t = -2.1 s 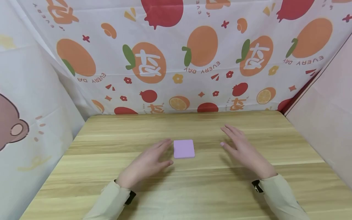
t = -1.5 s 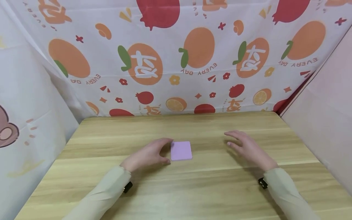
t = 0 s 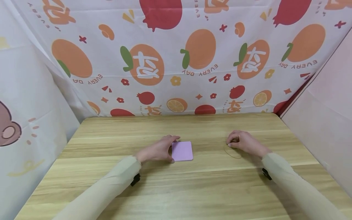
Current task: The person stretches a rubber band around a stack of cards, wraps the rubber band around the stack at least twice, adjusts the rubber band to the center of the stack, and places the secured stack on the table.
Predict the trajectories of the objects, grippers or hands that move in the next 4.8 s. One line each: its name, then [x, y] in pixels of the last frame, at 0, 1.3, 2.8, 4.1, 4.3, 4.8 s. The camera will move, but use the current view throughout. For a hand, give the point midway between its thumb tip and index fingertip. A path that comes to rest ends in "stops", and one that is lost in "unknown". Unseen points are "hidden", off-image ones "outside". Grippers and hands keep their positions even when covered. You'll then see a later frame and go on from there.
stack of pink cards: [182, 151] [183, 150] [183, 150] [180, 147] [179, 145] [182, 143]
thin tan rubber band: [233, 151] [233, 151] [227, 146] [212, 140] [208, 137] [201, 135]
right hand: [219, 145] [220, 144] [216, 142] [202, 135] [198, 133] [190, 134]

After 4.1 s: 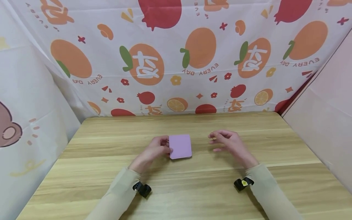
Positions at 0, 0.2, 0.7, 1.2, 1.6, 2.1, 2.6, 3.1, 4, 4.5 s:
stack of pink cards: [180, 147] [180, 145] [183, 143] [185, 144] [188, 145] [189, 145] [188, 147] [186, 144] [177, 132] [174, 135]
thin tan rubber band: [212, 140] [209, 137] [201, 135] [197, 136] [195, 138] [194, 139] [194, 141] [192, 141] [185, 136] [182, 144]
left hand: [164, 148] [163, 146] [165, 144] [168, 144] [170, 144] [172, 147] [171, 150] [168, 147] [161, 135] [159, 138]
right hand: [203, 135] [199, 133] [191, 134] [187, 135] [184, 137] [184, 139] [183, 140] [181, 144] [178, 154] [174, 165]

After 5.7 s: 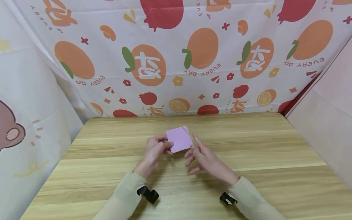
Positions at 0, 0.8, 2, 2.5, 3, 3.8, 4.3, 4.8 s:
stack of pink cards: [179, 139] [177, 136] [185, 143] [186, 149] [191, 151] [192, 150] [188, 145] [183, 144]
thin tan rubber band: [190, 138] [188, 145] [194, 148] [197, 151] [201, 154] [200, 154] [196, 146] [189, 142]
left hand: [164, 142] [162, 139] [169, 146] [168, 151] [173, 152] [175, 151] [171, 145] [166, 146]
right hand: [182, 139] [185, 141] [186, 143] [185, 143] [184, 145] [185, 146] [186, 143] [184, 144]

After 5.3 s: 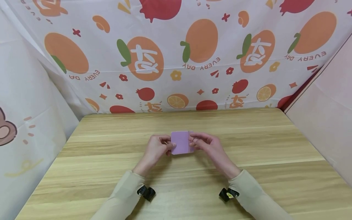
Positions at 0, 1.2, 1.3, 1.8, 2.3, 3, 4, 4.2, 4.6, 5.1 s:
stack of pink cards: [183, 142] [184, 145] [186, 145] [188, 145] [190, 149] [191, 151] [188, 148] [185, 143] [182, 139] [183, 139]
thin tan rubber band: [189, 141] [190, 145] [192, 145] [194, 145] [196, 149] [196, 151] [194, 148] [190, 142] [187, 138] [188, 138]
left hand: [166, 145] [167, 148] [169, 148] [171, 148] [174, 151] [175, 153] [172, 149] [169, 146] [166, 142] [167, 142]
right hand: [182, 138] [188, 134] [189, 132] [189, 133] [188, 137] [187, 139] [188, 135] [187, 137] [185, 143] [183, 150]

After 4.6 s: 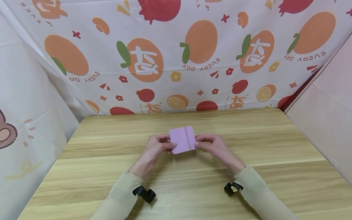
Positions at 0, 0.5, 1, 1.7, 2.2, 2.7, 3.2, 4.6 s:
stack of pink cards: [183, 140] [183, 140] [184, 140] [184, 140] [183, 140] [183, 140] [185, 140] [190, 150]
thin tan rubber band: [188, 139] [188, 139] [189, 139] [188, 139] [187, 139] [187, 138] [188, 139] [194, 151]
left hand: [167, 143] [167, 143] [167, 143] [167, 143] [167, 143] [166, 143] [168, 143] [175, 150]
right hand: [186, 143] [183, 151] [182, 152] [181, 153] [180, 152] [180, 152] [178, 154] [187, 138]

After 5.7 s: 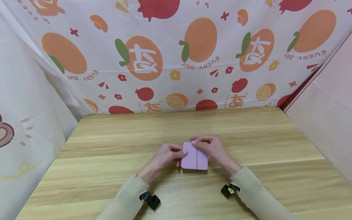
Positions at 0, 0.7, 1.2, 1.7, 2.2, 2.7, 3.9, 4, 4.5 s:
stack of pink cards: [195, 156] [190, 150] [186, 145] [184, 142] stops
thin tan rubber band: [197, 157] [193, 150] [187, 144] [186, 142] stops
left hand: [179, 155] [175, 150] [169, 144] [167, 142] stops
right hand: [183, 144] [184, 139] [182, 145] [180, 154] [178, 156] stops

